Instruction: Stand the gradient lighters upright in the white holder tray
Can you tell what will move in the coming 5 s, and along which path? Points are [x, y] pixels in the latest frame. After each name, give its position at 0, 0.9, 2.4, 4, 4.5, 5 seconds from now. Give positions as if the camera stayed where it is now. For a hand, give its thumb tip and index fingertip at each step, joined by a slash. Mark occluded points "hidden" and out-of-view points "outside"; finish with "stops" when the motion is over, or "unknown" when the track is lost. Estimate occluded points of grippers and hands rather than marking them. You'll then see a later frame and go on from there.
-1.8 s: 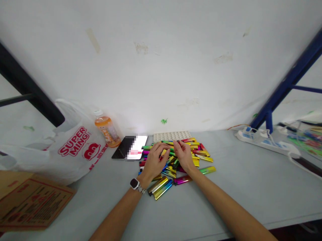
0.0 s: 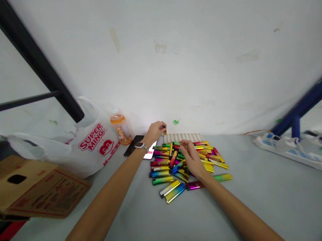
gold gradient lighter: hidden hidden [180, 143] [191, 153] [183, 147] [175, 154]
left hand: [166, 129]/[167, 128] [168, 129]/[169, 128] [168, 137]/[170, 136] [180, 155]/[183, 156] [185, 147]/[185, 145] [183, 151]/[178, 161]
right hand: [182, 146]/[180, 143] [180, 150]/[177, 148] [180, 147]/[181, 146] [191, 144]/[187, 158] [187, 145]/[178, 148] [188, 148]/[183, 157]

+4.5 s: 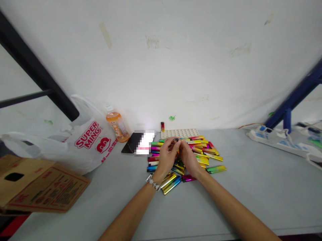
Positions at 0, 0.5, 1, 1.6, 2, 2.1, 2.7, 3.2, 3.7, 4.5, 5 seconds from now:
gold gradient lighter: [176, 141] [168, 148] [168, 148] [170, 152] [167, 148] [166, 140] [159, 130] [160, 130] stops
left hand: [179, 142]/[180, 140] [177, 145]/[173, 155] [175, 146]/[171, 156] unknown
right hand: [181, 139]/[172, 142] [182, 142]/[178, 151] [182, 142]/[178, 153] [172, 156]/[169, 148] [169, 150]/[169, 147] [168, 139]/[170, 139] [160, 127]/[161, 126] [162, 128]/[161, 125] [176, 139]/[175, 137] [174, 143]/[174, 140] [177, 147]/[178, 146]

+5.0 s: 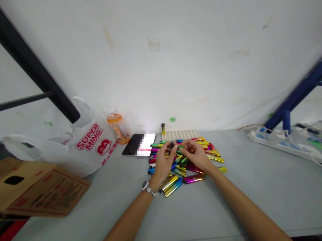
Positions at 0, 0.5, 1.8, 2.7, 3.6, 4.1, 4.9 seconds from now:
green-gold gradient lighter: [171, 145] [174, 151] hidden [170, 153] [170, 153] [170, 150] [161, 133]
right hand: [179, 149]/[180, 147] [184, 145]/[184, 151] [184, 146]/[184, 152] [183, 147]/[182, 153] [180, 151]/[179, 150] [172, 146]/[171, 144] [162, 131]/[160, 129]

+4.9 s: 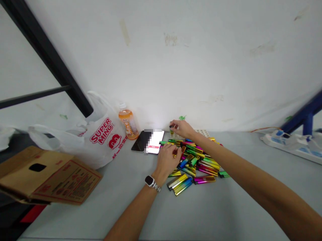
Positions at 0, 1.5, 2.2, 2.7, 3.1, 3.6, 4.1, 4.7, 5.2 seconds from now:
green-gold gradient lighter: hidden [186, 143] [182, 146] [181, 151] [180, 152] [180, 152] [180, 151] [182, 152] [179, 142]
left hand: [180, 148]/[177, 156] [184, 146]/[183, 145] [185, 144]/[184, 147] [182, 141]/[183, 154] [181, 143]/[182, 156] [180, 140]/[183, 156] [181, 142]/[182, 155] [177, 141]/[185, 152] [174, 141]/[177, 143]
right hand: [172, 129]/[170, 127] [190, 146]/[192, 145] [193, 147]/[192, 152] [191, 148]/[192, 155] [190, 149]/[191, 156] [189, 150]/[191, 158] [189, 150]/[190, 158] [187, 154]/[185, 147] [181, 141]/[181, 139]

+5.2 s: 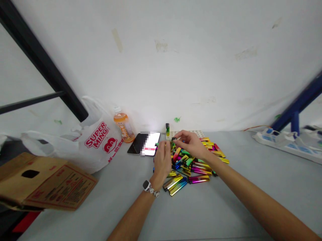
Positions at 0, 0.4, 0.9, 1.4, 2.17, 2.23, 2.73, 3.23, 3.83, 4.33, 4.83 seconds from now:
green-gold gradient lighter: [173, 143] [168, 133] [168, 134] [168, 131] stops
green-gold gradient lighter: [170, 142] [170, 142] [170, 142] [170, 142] [167, 139] [168, 137] [177, 145] [177, 149] [177, 153] stops
left hand: [168, 142]/[171, 144] [167, 147]/[167, 152] [171, 150]/[169, 154] [167, 148]/[167, 153] [165, 147]/[165, 151] [166, 145]/[165, 148] [182, 145]/[181, 148] unknown
right hand: [174, 142]/[175, 140] [169, 133]/[167, 131] [168, 133]/[166, 129] [173, 138]/[171, 134] [173, 144]/[173, 140] [173, 142]/[173, 138] [181, 155]/[181, 156] [185, 150]/[187, 156] [184, 152]/[187, 159] stops

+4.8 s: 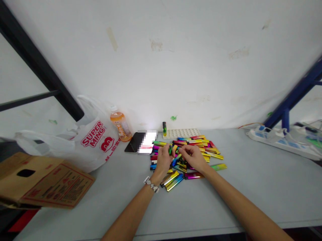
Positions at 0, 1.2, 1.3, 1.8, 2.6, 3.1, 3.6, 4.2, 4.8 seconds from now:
green-gold gradient lighter: [171, 150] [168, 151] [168, 150] [161, 137] [163, 132] stops
green-gold gradient lighter: [159, 143] [159, 143] [159, 143] [159, 143] [159, 143] [159, 143] [159, 143] [158, 142] [172, 138]
right hand: [179, 150]/[182, 157] [173, 151]/[170, 148] [172, 149]/[171, 148] [163, 131]/[164, 132] [166, 132]/[165, 130] [164, 132]/[163, 131] [167, 138]/[163, 127] [161, 145]/[161, 143] [175, 144]/[175, 143]

